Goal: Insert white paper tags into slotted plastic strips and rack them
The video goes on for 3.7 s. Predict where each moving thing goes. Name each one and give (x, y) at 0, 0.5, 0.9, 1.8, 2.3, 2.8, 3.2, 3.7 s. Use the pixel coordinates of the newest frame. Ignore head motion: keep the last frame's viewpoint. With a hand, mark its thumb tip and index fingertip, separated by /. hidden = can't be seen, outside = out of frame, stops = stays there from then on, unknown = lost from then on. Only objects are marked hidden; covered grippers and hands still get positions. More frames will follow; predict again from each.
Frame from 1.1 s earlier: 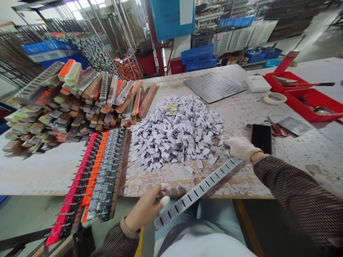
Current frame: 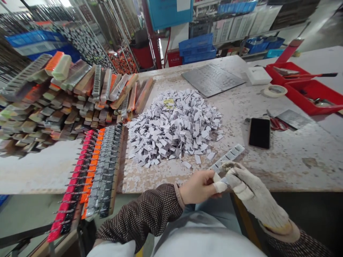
gray slotted plastic strip: (206, 176) (206, 176) (206, 176) (209, 172) (199, 177) (181, 173) stops
white paper tag: (225, 183) (232, 186) (229, 179) hidden hidden hidden hidden hidden
white paper tag: hidden hidden hidden hidden hidden hidden (221, 167) (232, 178)
left hand: (231, 188)/(218, 189) (240, 197)/(218, 200) (239, 190)/(217, 189) (219, 182)/(218, 172) (218, 182)/(217, 169) (217, 161)/(213, 155) (229, 175)/(216, 176) (232, 184)/(213, 186)

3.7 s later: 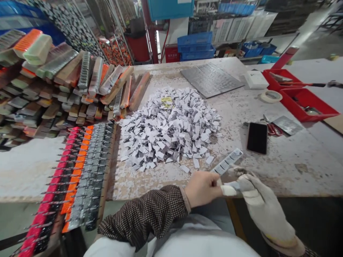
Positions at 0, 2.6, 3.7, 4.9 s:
gray slotted plastic strip: (206, 179) (206, 179) (197, 194) (204, 185)
white paper tag: hidden hidden (209, 172) (224, 170)
left hand: (235, 193)/(215, 195) (227, 195)/(216, 195) (209, 174)/(208, 174) (233, 178)/(224, 173)
right hand: (239, 185)/(234, 181) (230, 183)/(227, 185) (230, 164)/(233, 167) unknown

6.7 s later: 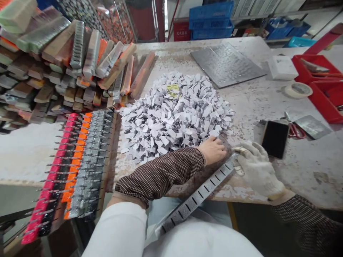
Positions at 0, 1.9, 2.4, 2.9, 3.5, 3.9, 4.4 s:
gray slotted plastic strip: (206, 189) (211, 193) (211, 193) (211, 193) (211, 184) (212, 182) (215, 184)
white paper tag: hidden (225, 181) (241, 224) (227, 197) hidden hidden hidden
left hand: (222, 154)/(217, 156) (223, 190)/(220, 176) (259, 254)/(221, 232) (231, 209)/(213, 207) (215, 200)/(212, 180) (220, 186)/(215, 175) (212, 157)/(209, 160)
right hand: (234, 159)/(234, 160) (232, 179)/(225, 171) unknown

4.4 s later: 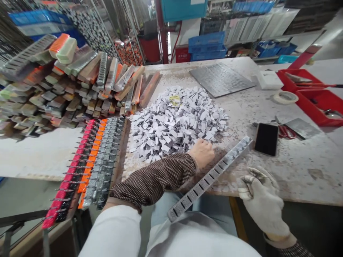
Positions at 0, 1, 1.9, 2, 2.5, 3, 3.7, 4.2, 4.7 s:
white paper tag: hidden (217, 178) (228, 171) hidden hidden hidden hidden hidden hidden
white paper tag: hidden hidden hidden hidden hidden (207, 168) (224, 202) (217, 190) hidden
left hand: (210, 154)/(208, 158) (223, 188)/(202, 187) (214, 176)/(206, 171) (206, 164)/(200, 156) (195, 155)/(197, 155) (203, 168)/(203, 172) (231, 219)/(207, 211) (225, 201)/(205, 200) (199, 162)/(200, 158)
right hand: (239, 179)/(243, 182) (223, 175)/(221, 174) (230, 170)/(231, 173) (231, 163)/(235, 167) (227, 161)/(228, 164) (215, 168)/(216, 168) (227, 202)/(221, 191) (224, 192)/(218, 185) (223, 166)/(226, 168)

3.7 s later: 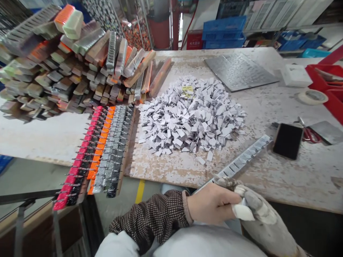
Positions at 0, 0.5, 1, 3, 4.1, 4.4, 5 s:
white paper tag: (244, 203) (234, 190) hidden hidden hidden hidden hidden
white paper tag: (200, 160) (200, 160) (200, 160) (200, 160) (200, 160) (208, 163) (220, 167)
left hand: (259, 224)/(224, 211) (246, 202)/(220, 198) (210, 158)/(211, 155) (242, 202)/(216, 198) (222, 199)/(221, 180) (214, 175)/(215, 170) (216, 175)/(218, 175)
right hand: (244, 202)/(238, 191) (241, 192)/(234, 184) (237, 165)/(240, 167) (241, 194)/(236, 193) (233, 168)/(234, 171) (236, 164)/(240, 167) (239, 185)/(237, 183)

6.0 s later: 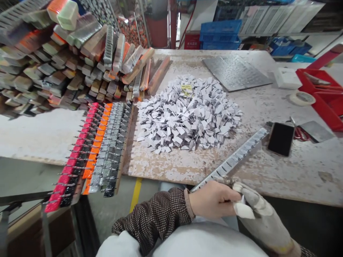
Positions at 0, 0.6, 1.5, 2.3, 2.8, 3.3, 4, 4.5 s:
gray slotted plastic strip: (228, 165) (230, 161) (234, 159) (234, 156) (234, 156) (234, 156) (235, 154) (237, 152)
white paper tag: (243, 200) (234, 173) hidden hidden hidden hidden hidden hidden
white paper tag: hidden hidden hidden (232, 165) (236, 179) (237, 189) hidden hidden
left hand: (259, 222)/(224, 207) (230, 189)/(217, 182) (222, 185)/(215, 174) (221, 163)/(222, 166) (238, 187)/(217, 188) (241, 194)/(220, 196) (223, 188)/(216, 174) (224, 189)/(216, 177)
right hand: (237, 202)/(235, 189) (237, 175)/(237, 179) (233, 159)/(238, 161) (239, 167)/(239, 165) (242, 181)/(237, 175) (241, 187)/(236, 185) (235, 161)/(238, 164) (233, 158)/(235, 162)

